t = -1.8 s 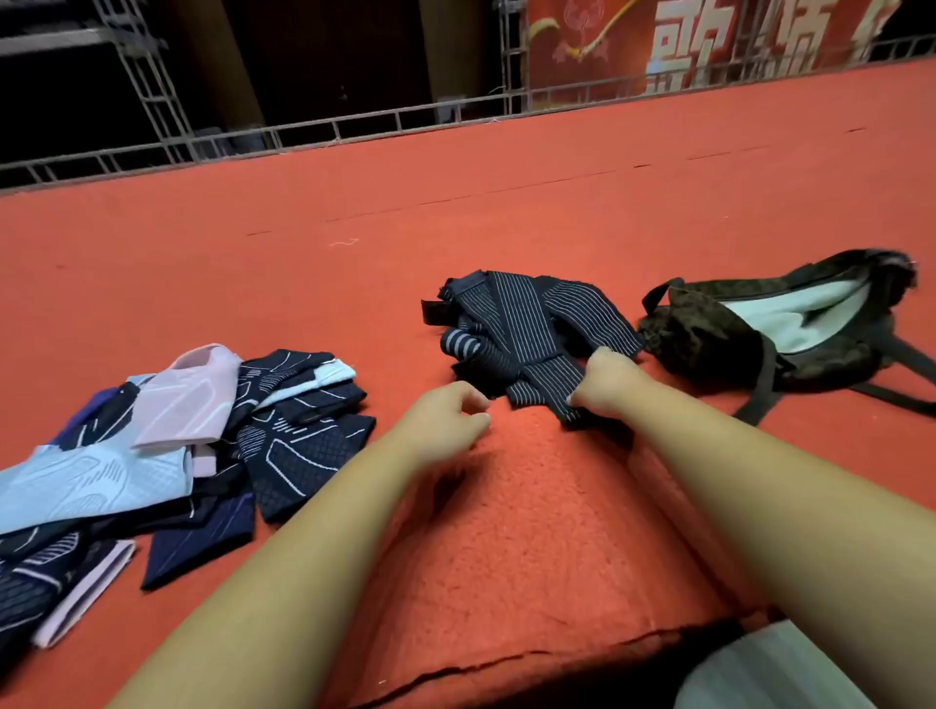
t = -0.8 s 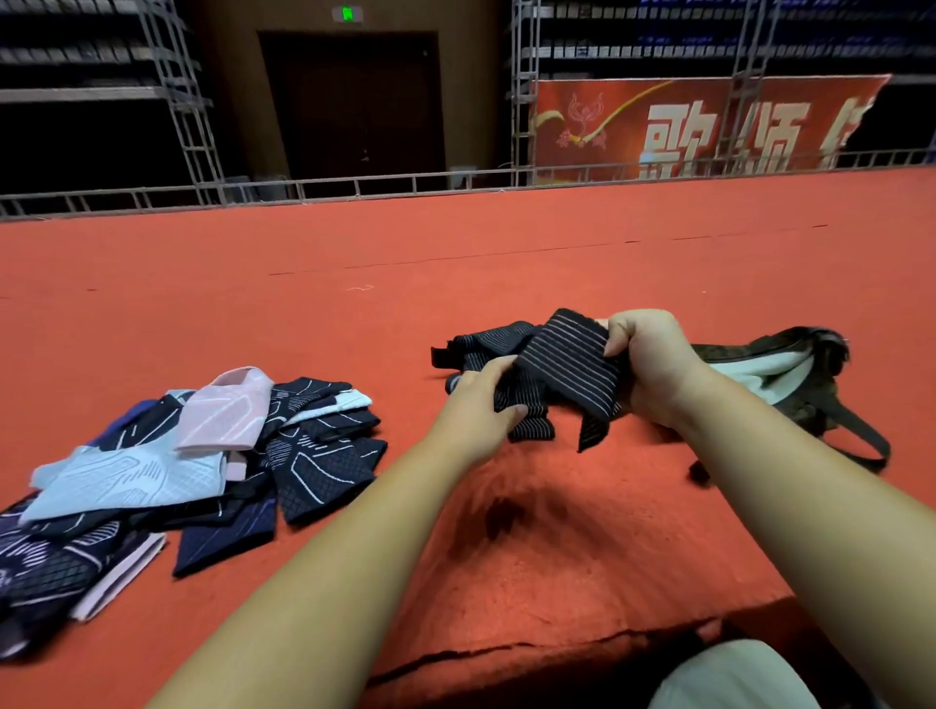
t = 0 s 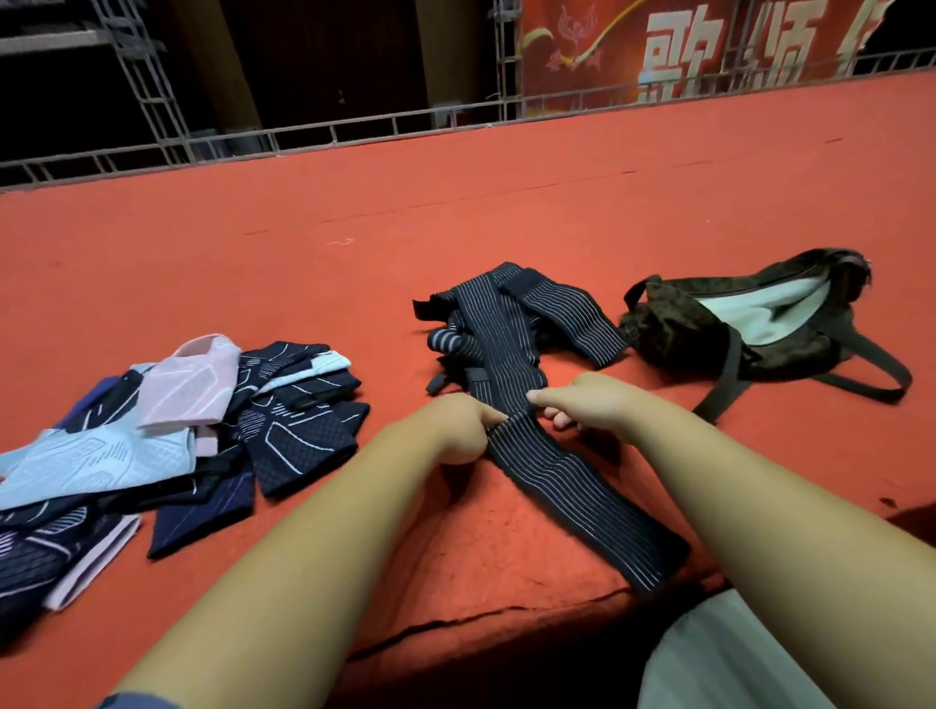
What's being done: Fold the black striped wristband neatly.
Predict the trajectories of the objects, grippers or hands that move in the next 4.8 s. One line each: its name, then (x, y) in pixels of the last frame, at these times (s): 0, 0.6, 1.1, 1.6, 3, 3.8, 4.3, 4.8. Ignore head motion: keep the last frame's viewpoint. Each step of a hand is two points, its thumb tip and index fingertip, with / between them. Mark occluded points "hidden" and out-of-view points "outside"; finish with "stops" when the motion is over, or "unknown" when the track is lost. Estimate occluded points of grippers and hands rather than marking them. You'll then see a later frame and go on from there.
black striped wristband: (538, 456) (549, 462) (580, 472) (556, 450) (399, 429) (414, 420) (424, 420) (415, 411)
black striped wristband: hidden (488, 309) (501, 322) (415, 327) stops
left hand: (474, 438)/(511, 427) (515, 395)/(522, 365) (470, 356)/(479, 364) (457, 378)/(461, 377) (367, 364)/(375, 350) (376, 356)/(380, 353) (353, 354)/(372, 332) (375, 362)/(373, 347)
right hand: (528, 393)/(546, 422) (555, 427)/(553, 421) (572, 396)/(576, 395) (536, 379)/(536, 379) (407, 345)/(376, 338) (427, 356)/(414, 361) (446, 358)/(414, 329) (429, 359)/(423, 327)

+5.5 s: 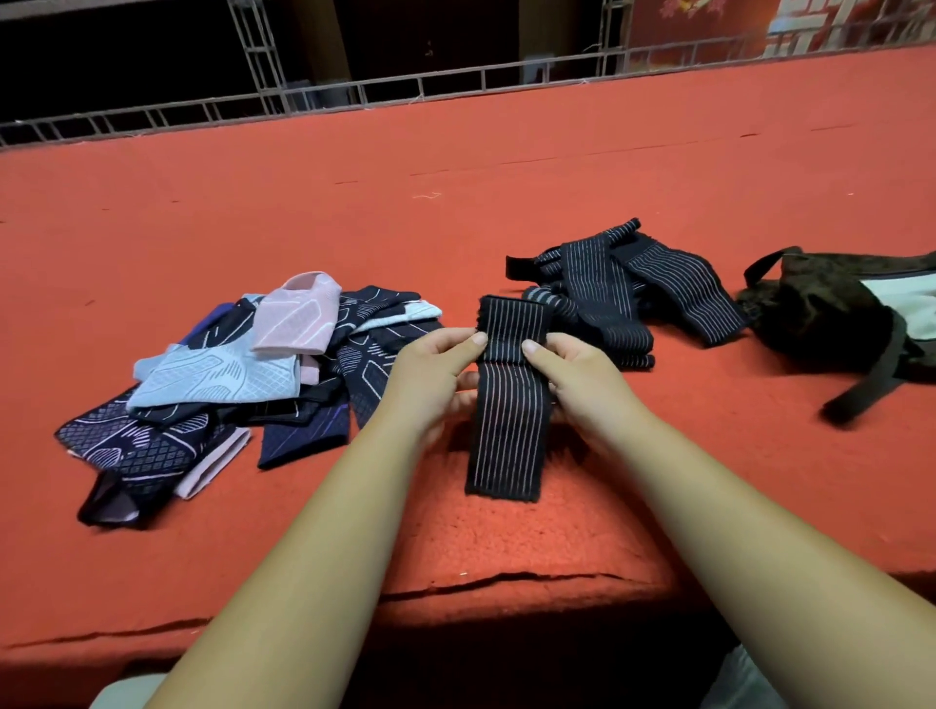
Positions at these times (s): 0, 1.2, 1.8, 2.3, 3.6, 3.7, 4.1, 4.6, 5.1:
black striped wristband: (512, 395) (507, 401) (503, 395) (507, 381) (677, 387) (676, 388) (675, 385) (708, 383) (708, 383)
black striped wristband: (600, 292) (600, 292) (600, 292) (600, 292) (600, 292) (720, 269) (778, 253) (757, 367) (579, 484)
left hand: (485, 342)/(491, 341) (477, 375)/(485, 365) (482, 377)/(494, 351) (482, 386)/(495, 366) (598, 365)/(583, 340) (598, 361)/(594, 344) (593, 294)/(590, 289) (555, 367)/(570, 359) (511, 410)/(523, 405)
right hand: (523, 346)/(514, 350) (527, 373)/(508, 378) (526, 375)/(501, 362) (537, 385)/(521, 367) (708, 379)/(715, 364) (706, 376)/(719, 359) (704, 369)/(716, 357) (626, 321)/(597, 350) (593, 376)/(604, 357)

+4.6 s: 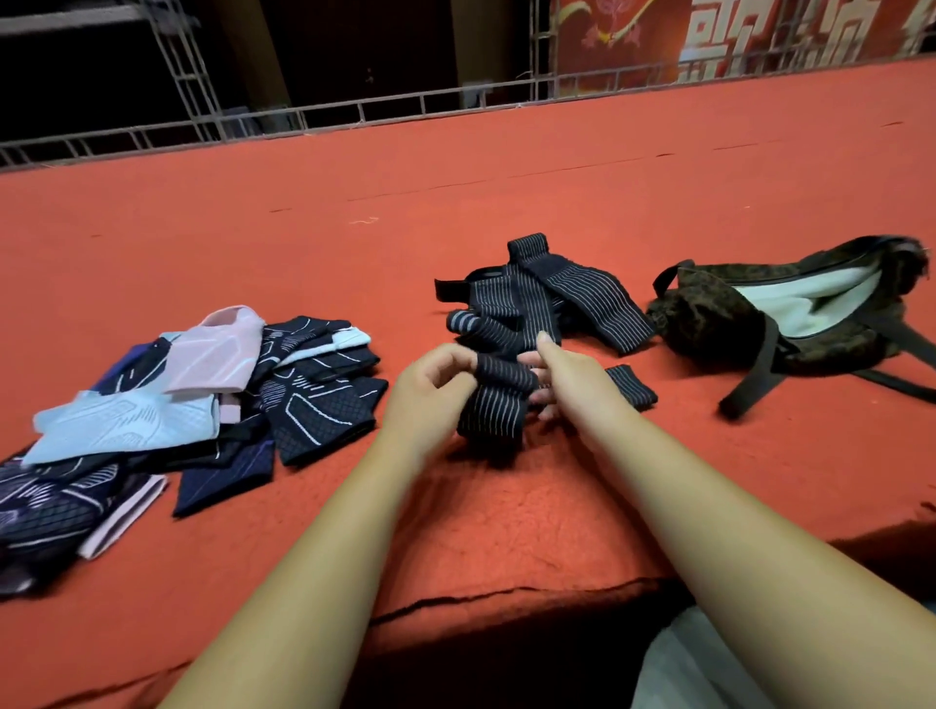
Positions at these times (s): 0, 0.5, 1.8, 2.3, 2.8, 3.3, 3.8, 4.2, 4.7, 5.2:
black striped wristband: (497, 402) (486, 476) (474, 490) (474, 502) (470, 503) (470, 488) (471, 489) (472, 489) (464, 473) (468, 458)
left hand: (471, 387)/(484, 378) (437, 432)/(449, 425) (405, 376)/(408, 365) (424, 390)/(428, 379) (405, 381)/(414, 387) (410, 380)/(413, 371) (409, 405)/(424, 385) (403, 394)/(417, 373) (407, 382)/(396, 367) (426, 397)/(414, 373)
right hand: (538, 338)/(515, 367) (515, 391)/(527, 372) (456, 372)/(447, 372) (477, 366)/(457, 361) (455, 380)/(449, 364) (466, 393)/(455, 362) (459, 391)/(458, 368) (465, 393)/(461, 368) (459, 372)/(446, 389) (462, 388)/(451, 375)

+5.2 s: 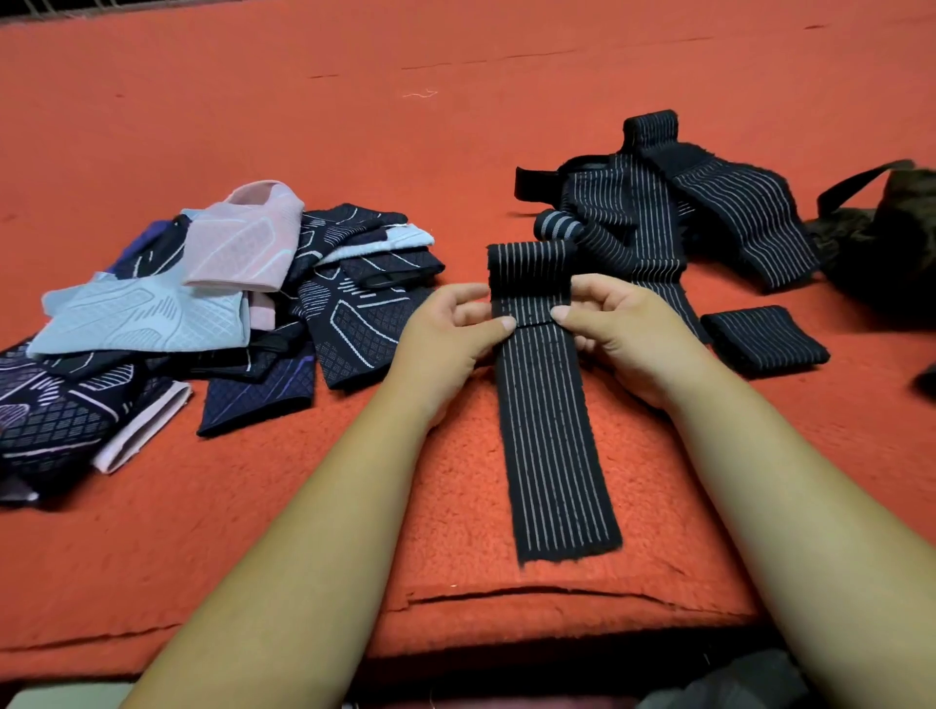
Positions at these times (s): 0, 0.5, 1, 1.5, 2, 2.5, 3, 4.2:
black striped wristband: (546, 402) (539, 383) (541, 381) (540, 346) (521, 320) (521, 338) (547, 338) (800, 329)
black striped wristband: (655, 227) (655, 227) (655, 227) (655, 227) (655, 227) (655, 227) (655, 227) (665, 245)
left hand: (507, 323)/(492, 290) (487, 321)/(501, 298) (504, 311)/(518, 305) (514, 321)/(509, 300) (478, 321)/(496, 288) (497, 330)/(503, 311) (513, 306)/(515, 314) (690, 351)/(683, 333)
right hand: (557, 316)/(542, 297) (571, 311)/(539, 294) (556, 314)/(555, 264) (559, 298)/(551, 306) (569, 308)/(537, 292) (547, 318)/(542, 276) (554, 328)/(554, 301) (790, 326)/(809, 308)

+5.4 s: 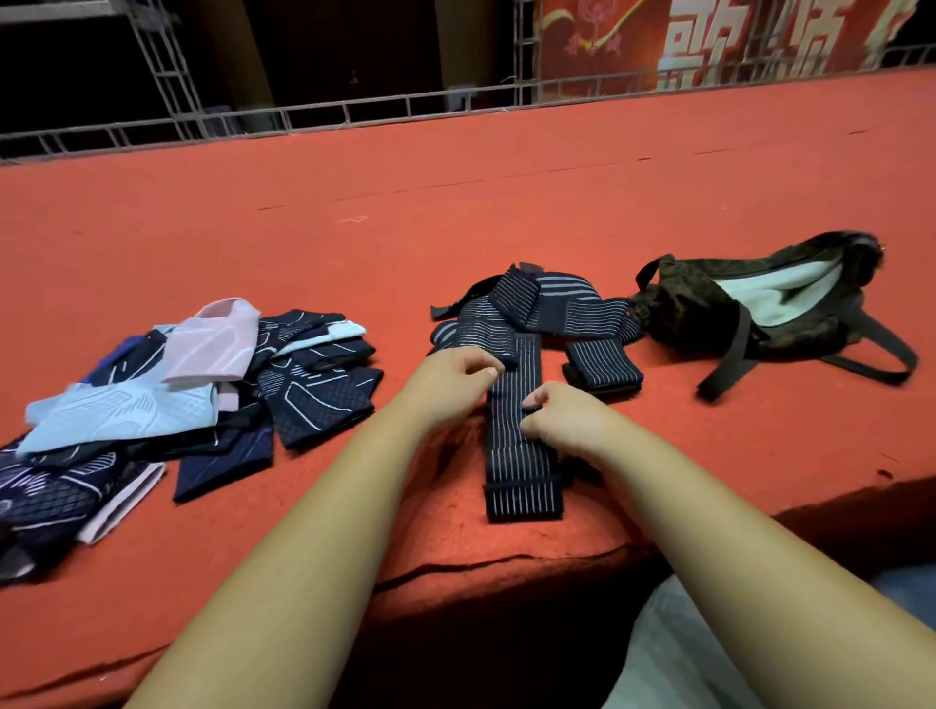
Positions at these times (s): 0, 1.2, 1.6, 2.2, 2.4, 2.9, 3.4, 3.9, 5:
black striped wristband: (515, 409) (521, 439) (515, 413) (489, 425) (489, 427) (485, 435) (479, 412) (459, 417) (467, 438)
left hand: (489, 374)/(503, 373) (468, 372)/(476, 343) (443, 287)/(443, 282) (437, 349)/(444, 333) (449, 364)/(456, 345) (447, 359)/(426, 337) (431, 351)/(429, 336) (407, 354)/(411, 339) (412, 364)/(408, 359)
right hand: (527, 432)/(526, 417) (524, 338)/(528, 353) (476, 315)/(471, 322) (491, 320)/(462, 324) (493, 323)/(464, 326) (484, 364)/(454, 339) (465, 349)/(451, 349) (456, 345)/(439, 345) (442, 371)/(444, 380)

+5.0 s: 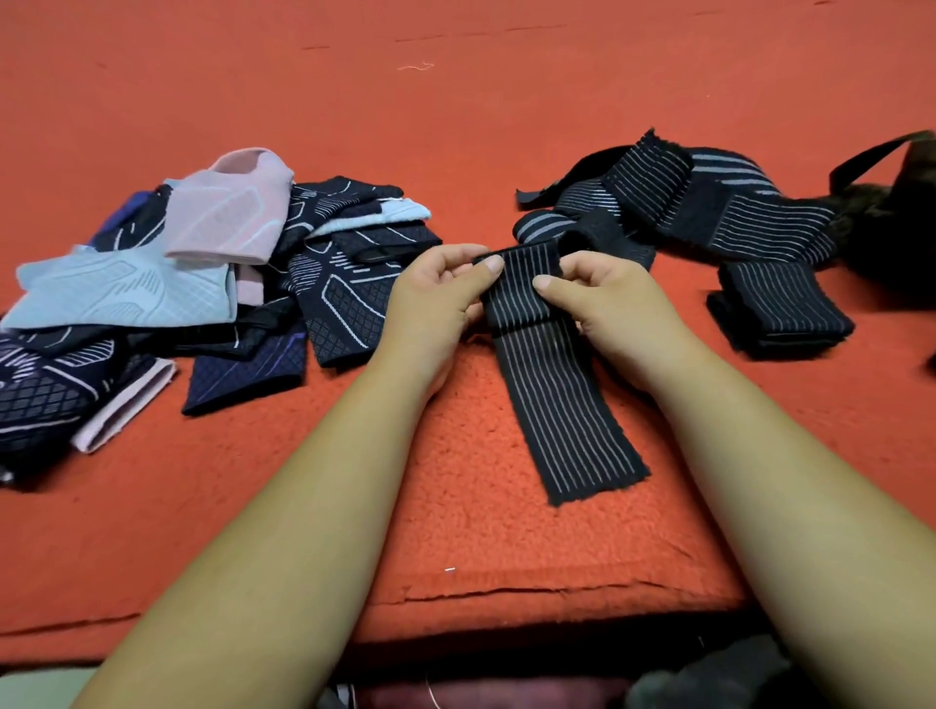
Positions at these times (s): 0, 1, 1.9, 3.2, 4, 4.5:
black striped wristband: (550, 373) (540, 338) (544, 269) (611, 269) (773, 303) (776, 296)
left hand: (496, 267)/(490, 258) (491, 275)/(497, 263) (508, 292)/(512, 274) (579, 269)/(554, 254) (746, 313)/(748, 295) (671, 288)/(690, 266)
right hand: (537, 281)/(539, 295) (569, 273)/(543, 265) (584, 235)/(545, 252) (642, 267)/(670, 235) (808, 304)/(789, 306) (843, 254)/(821, 265)

